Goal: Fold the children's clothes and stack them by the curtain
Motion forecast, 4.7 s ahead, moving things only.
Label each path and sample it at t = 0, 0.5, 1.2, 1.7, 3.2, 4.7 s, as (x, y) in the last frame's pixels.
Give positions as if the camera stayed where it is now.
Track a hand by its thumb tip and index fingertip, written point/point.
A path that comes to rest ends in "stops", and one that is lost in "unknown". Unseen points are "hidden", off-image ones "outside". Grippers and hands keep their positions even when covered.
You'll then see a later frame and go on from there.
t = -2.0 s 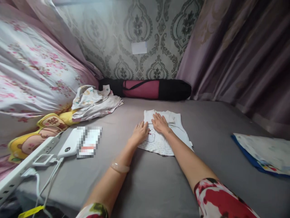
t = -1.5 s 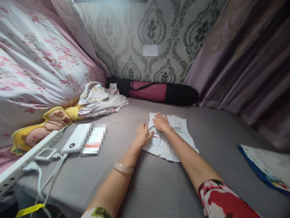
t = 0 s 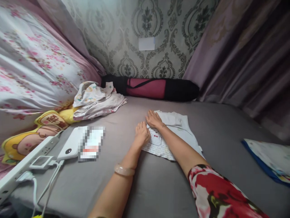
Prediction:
white baby shirt with bear pocket: (169, 136) (169, 136) (169, 136) (171, 137) (169, 122) (169, 122)
left hand: (147, 130)/(144, 122) (148, 129)/(145, 122) (148, 129)/(145, 127) (145, 144)/(140, 145) (152, 113)/(153, 115) (167, 121)/(166, 116)
right hand: (146, 116)/(148, 112) (160, 119)/(163, 114) (198, 138)/(197, 135) (199, 162)/(194, 151) (188, 118)/(187, 120) (171, 123)/(168, 116)

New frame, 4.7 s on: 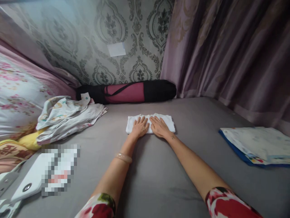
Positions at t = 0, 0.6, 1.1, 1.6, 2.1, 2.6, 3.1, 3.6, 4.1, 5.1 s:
left hand: (148, 124)/(147, 119) (148, 123)/(147, 119) (145, 122)/(143, 118) (141, 122)/(137, 118) (134, 122)/(130, 118) (134, 121)/(130, 118) (141, 122)/(137, 118) (148, 123)/(145, 118) (139, 117)/(139, 117) (138, 121)/(138, 117)
right hand: (152, 125)/(149, 119) (150, 124)/(149, 118) (153, 123)/(153, 117) (154, 123)/(155, 117) (162, 120)/(164, 116) (162, 120)/(165, 115) (158, 122)/(160, 116) (152, 123)/(153, 117) (147, 124)/(147, 118) (164, 118)/(164, 115)

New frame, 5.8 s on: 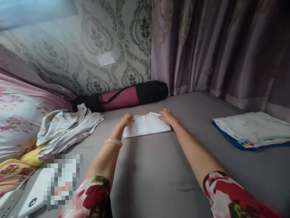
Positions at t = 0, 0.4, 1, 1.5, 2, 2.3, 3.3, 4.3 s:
white baby shirt with bear pocket: (146, 125) (147, 115) (148, 139) stops
left hand: (133, 121)/(134, 120) (126, 116)/(126, 114) (125, 155)/(134, 147) (145, 136)/(145, 129) (142, 135)/(140, 129) (141, 135)/(139, 130) (133, 135)/(130, 129) (137, 133)/(138, 128)
right hand: (159, 117)/(159, 115) (163, 112)/(161, 110) (176, 143)/(166, 143) (148, 136)/(146, 128) (150, 134)/(148, 127) (151, 135)/(149, 127) (160, 130)/(160, 122) (143, 135)/(143, 127)

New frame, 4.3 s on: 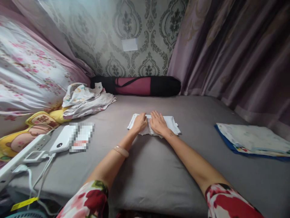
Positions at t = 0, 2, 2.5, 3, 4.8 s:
white baby shirt with bear pocket: (153, 125) (161, 123) (230, 130) (254, 135) hidden
right hand: (151, 121)/(151, 115) (180, 127)/(178, 126) (267, 134)/(261, 131) outside (184, 121)/(179, 115)

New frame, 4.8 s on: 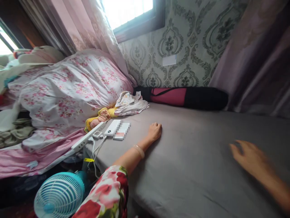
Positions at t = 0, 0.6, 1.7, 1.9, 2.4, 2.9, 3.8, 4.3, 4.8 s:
lion-print long-sleeved baby shirt: (127, 99) (127, 99) (145, 97) (149, 97) (176, 113) (193, 131) (192, 137) (197, 139) (199, 139)
left hand: (160, 128)/(162, 129) (143, 113)/(142, 113) unknown
right hand: (228, 144)/(221, 135) (167, 137)/(168, 133) (168, 137)/(168, 132) (169, 137)/(169, 131) (182, 121)/(185, 117) (207, 115)/(206, 118) (201, 129)/(198, 129) (204, 124)/(204, 127) (205, 123)/(206, 128)

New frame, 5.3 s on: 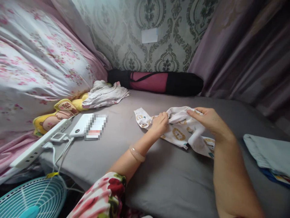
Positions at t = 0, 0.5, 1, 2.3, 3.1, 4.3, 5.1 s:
lion-print long-sleeved baby shirt: (180, 129) (177, 128) (179, 126) (176, 112) (174, 99) (173, 124) (175, 91)
left hand: (165, 124)/(167, 119) (149, 114)/(150, 112) (147, 87)/(146, 89) (149, 81)/(148, 81) (153, 66)/(149, 68) (157, 80)/(153, 84) (148, 63)/(148, 64)
right hand: (187, 111)/(187, 114) (191, 109)/(190, 113) (221, 109)/(207, 112) (211, 87)/(205, 90) (217, 74)/(209, 78) (219, 85)/(209, 87) (221, 67)/(217, 69)

